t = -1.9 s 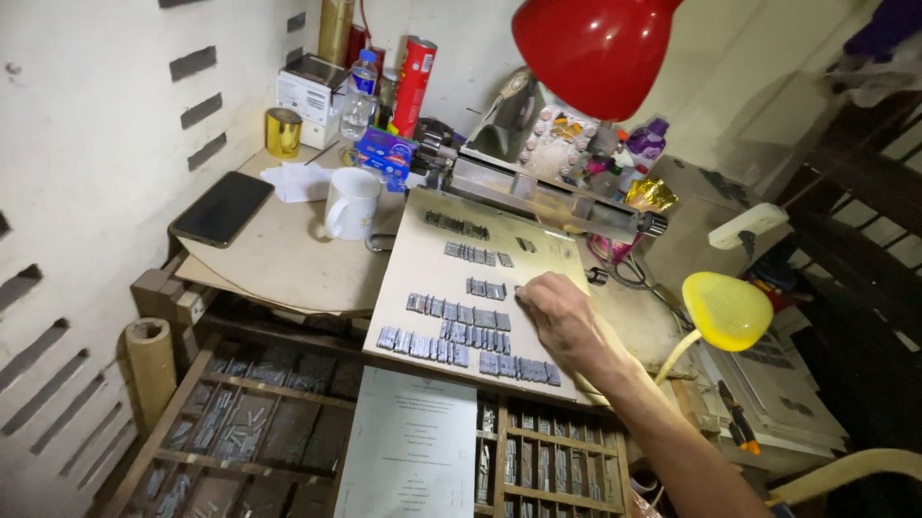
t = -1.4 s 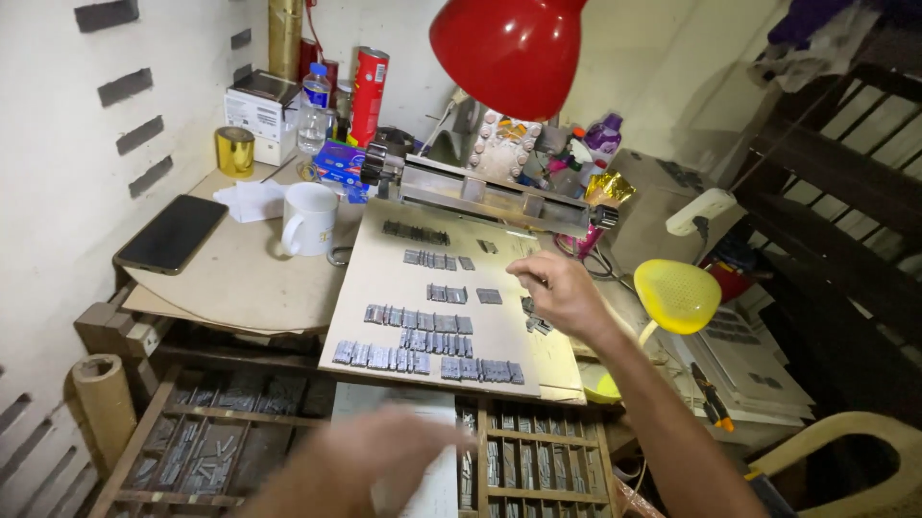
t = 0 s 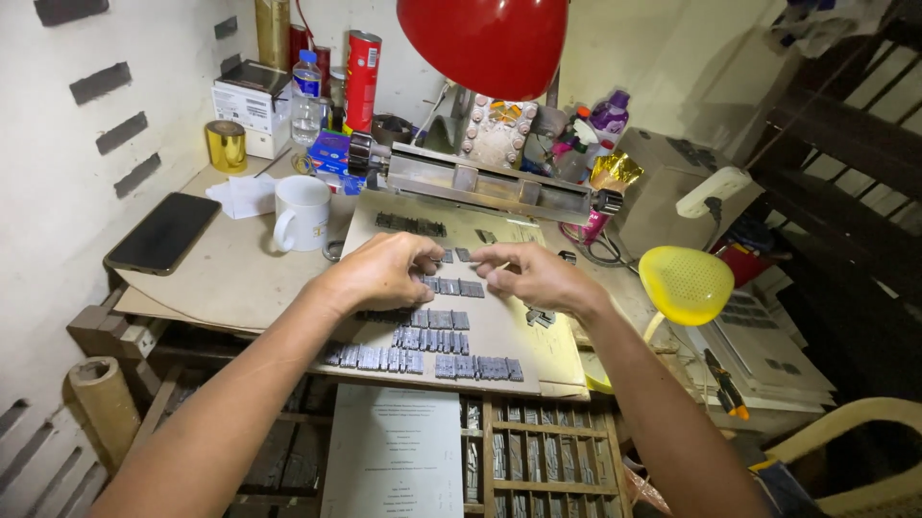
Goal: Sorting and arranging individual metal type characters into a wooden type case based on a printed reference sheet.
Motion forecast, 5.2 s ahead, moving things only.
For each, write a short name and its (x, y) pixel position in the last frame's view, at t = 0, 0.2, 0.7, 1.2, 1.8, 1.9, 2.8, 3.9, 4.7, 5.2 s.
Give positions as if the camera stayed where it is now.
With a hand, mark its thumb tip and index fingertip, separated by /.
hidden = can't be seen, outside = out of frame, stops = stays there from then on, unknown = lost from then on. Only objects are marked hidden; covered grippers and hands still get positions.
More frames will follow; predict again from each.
thin gray metal spacer: hidden hidden hidden hidden hidden hidden (554, 301) (487, 284) (481, 290) (475, 293)
left hand: (429, 296)/(441, 258) (436, 296)/(447, 256) (437, 290)/(453, 253) (424, 288)/(440, 254) (421, 287)/(438, 255) (421, 287)/(438, 255) (421, 288)/(440, 260) (422, 289)/(436, 265) (411, 306)/(435, 272) (406, 303)/(412, 291)
right hand: (490, 285)/(470, 264) (484, 305)/(468, 265) (477, 301)/(464, 268) (561, 309)/(547, 302) (518, 284)/(502, 267) (502, 289)/(492, 267) (562, 304)/(550, 297) (492, 282)/(486, 292) (478, 306)/(467, 273) (473, 307)/(458, 275)

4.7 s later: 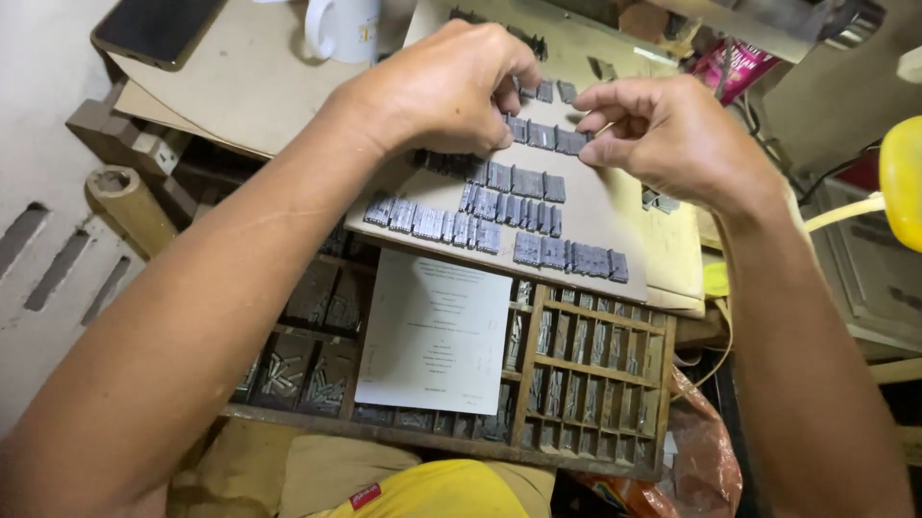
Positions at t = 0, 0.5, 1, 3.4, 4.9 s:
left hand: (491, 147)/(531, 101) (485, 142)/(495, 125) (275, 260)/(253, 229) unknown
right hand: (584, 161)/(575, 109) (576, 162)/(561, 111) (731, 261)/(747, 218) (584, 398)/(578, 403) (622, 357)/(621, 352)

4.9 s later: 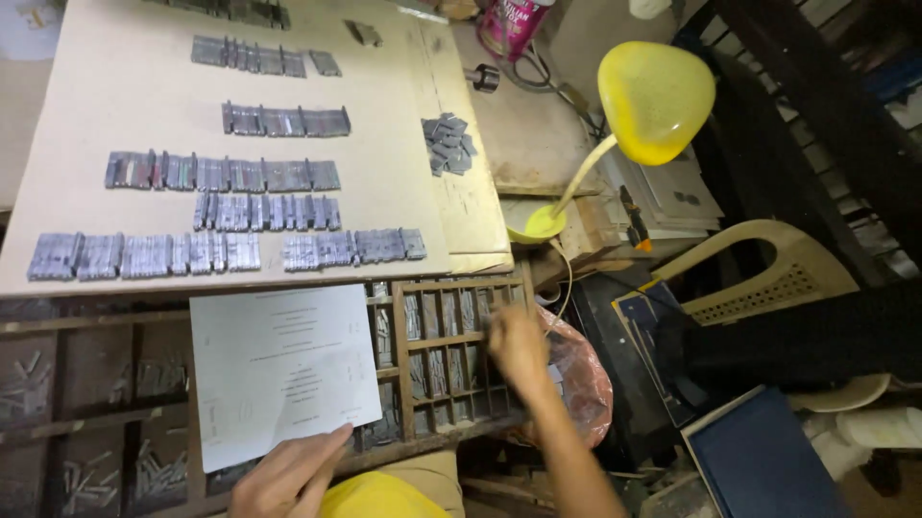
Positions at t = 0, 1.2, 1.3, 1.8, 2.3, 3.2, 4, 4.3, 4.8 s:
small bunch of metal type: hidden hidden hidden (392, 432) (385, 439) (392, 436) (376, 455) (371, 460) (372, 462)
left hand: (332, 467)/(352, 425) (322, 477)/(330, 455) (325, 479)/(334, 456) (342, 480)/(349, 453) (346, 484)/(351, 452) (346, 485)/(353, 458) (373, 473)/(364, 442) stops
right hand: (489, 320)/(487, 315) (512, 280)/(517, 305) (499, 295)/(502, 314) (399, 428)/(394, 415) (398, 435)/(390, 430) (404, 432)/(396, 426) (388, 467)/(379, 445) (397, 471)/(389, 436) (397, 469)/(388, 441)

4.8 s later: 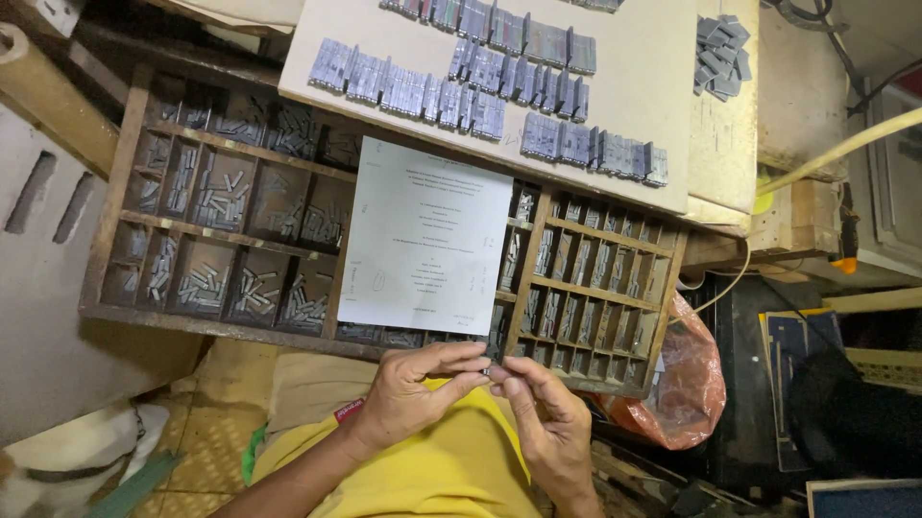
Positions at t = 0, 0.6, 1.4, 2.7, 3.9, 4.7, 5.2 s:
small bunch of metal type: (487, 371) (482, 384) hidden (476, 360) (517, 365) hidden hidden
left hand: (483, 383)/(484, 345) (481, 392)/(489, 365) (477, 382)/(486, 372) (479, 371)/(479, 334) (513, 378)/(519, 349) (478, 393)/(500, 367) (468, 374)/(486, 355)
right hand: (508, 388)/(505, 359) (492, 381)/(490, 357) (555, 330)/(551, 323) (634, 230)/(633, 245) (533, 373)/(528, 363) (604, 279)/(600, 266) (606, 233)/(613, 230)

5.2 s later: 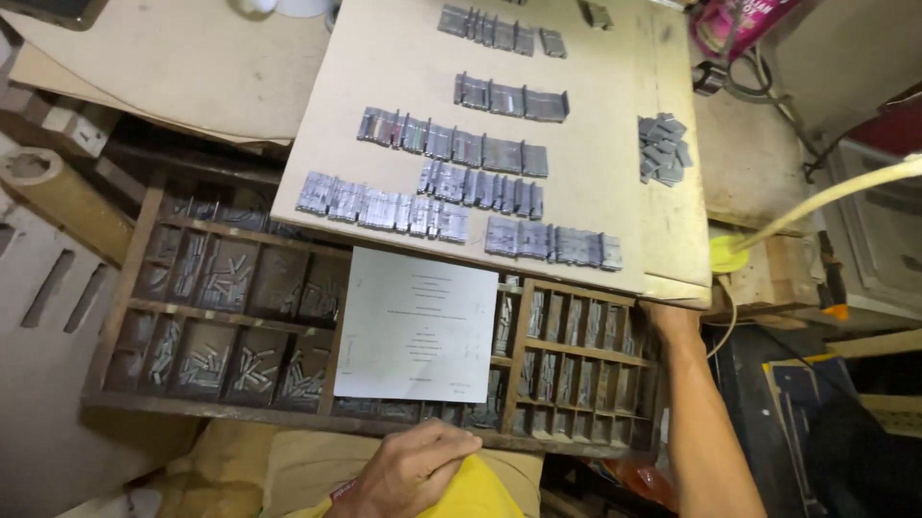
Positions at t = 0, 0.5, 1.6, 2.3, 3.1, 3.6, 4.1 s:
slender metal type piece: hidden hidden hidden hidden (561, 439) (514, 447) hidden
left hand: (463, 455)/(480, 434) (461, 453)/(473, 430) (485, 467)/(489, 427) (473, 467)/(482, 441) (500, 463)/(511, 436) (495, 461)/(509, 435) (475, 458)/(493, 439)
right hand: (598, 293)/(605, 290) (630, 325)/(632, 332) (508, 455)/(504, 442) (537, 391)/(536, 367) (575, 443)/(569, 436) (520, 447)/(503, 441) (556, 326)/(559, 308)

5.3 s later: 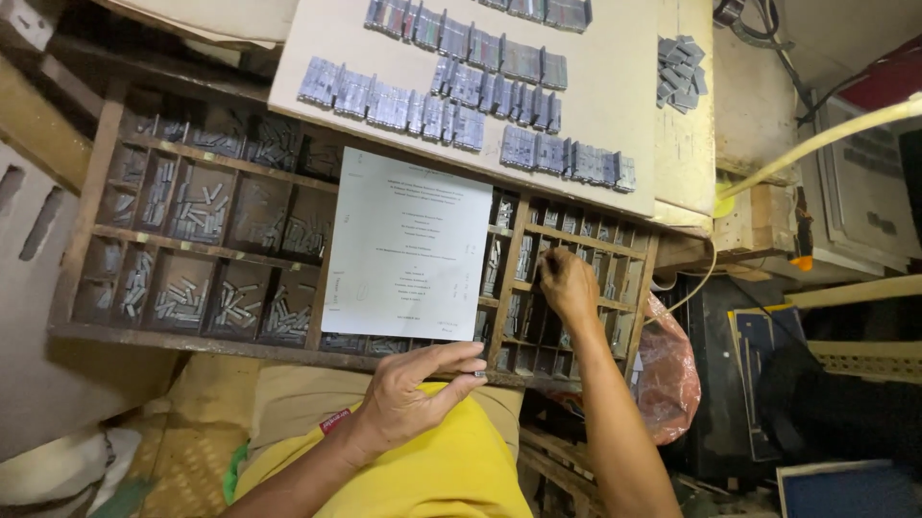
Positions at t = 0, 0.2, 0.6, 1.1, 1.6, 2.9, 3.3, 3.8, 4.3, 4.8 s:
left hand: (481, 383)/(480, 345) (481, 384)/(480, 345) (480, 384)/(478, 346) (477, 384)/(475, 347) (479, 382)/(476, 346) (482, 389)/(487, 360) (482, 391)/(492, 359) (472, 387)/(481, 361) (477, 374)/(483, 348) (474, 379)/(475, 344)
right hand: (543, 262)/(543, 261) (559, 276)/(547, 265) (559, 276)/(545, 271) (554, 277)/(543, 266) (505, 348)/(495, 345) (490, 386)/(489, 380) (501, 387)/(504, 387) (613, 281)/(610, 283) (607, 244)/(609, 237) (565, 300)/(572, 284)

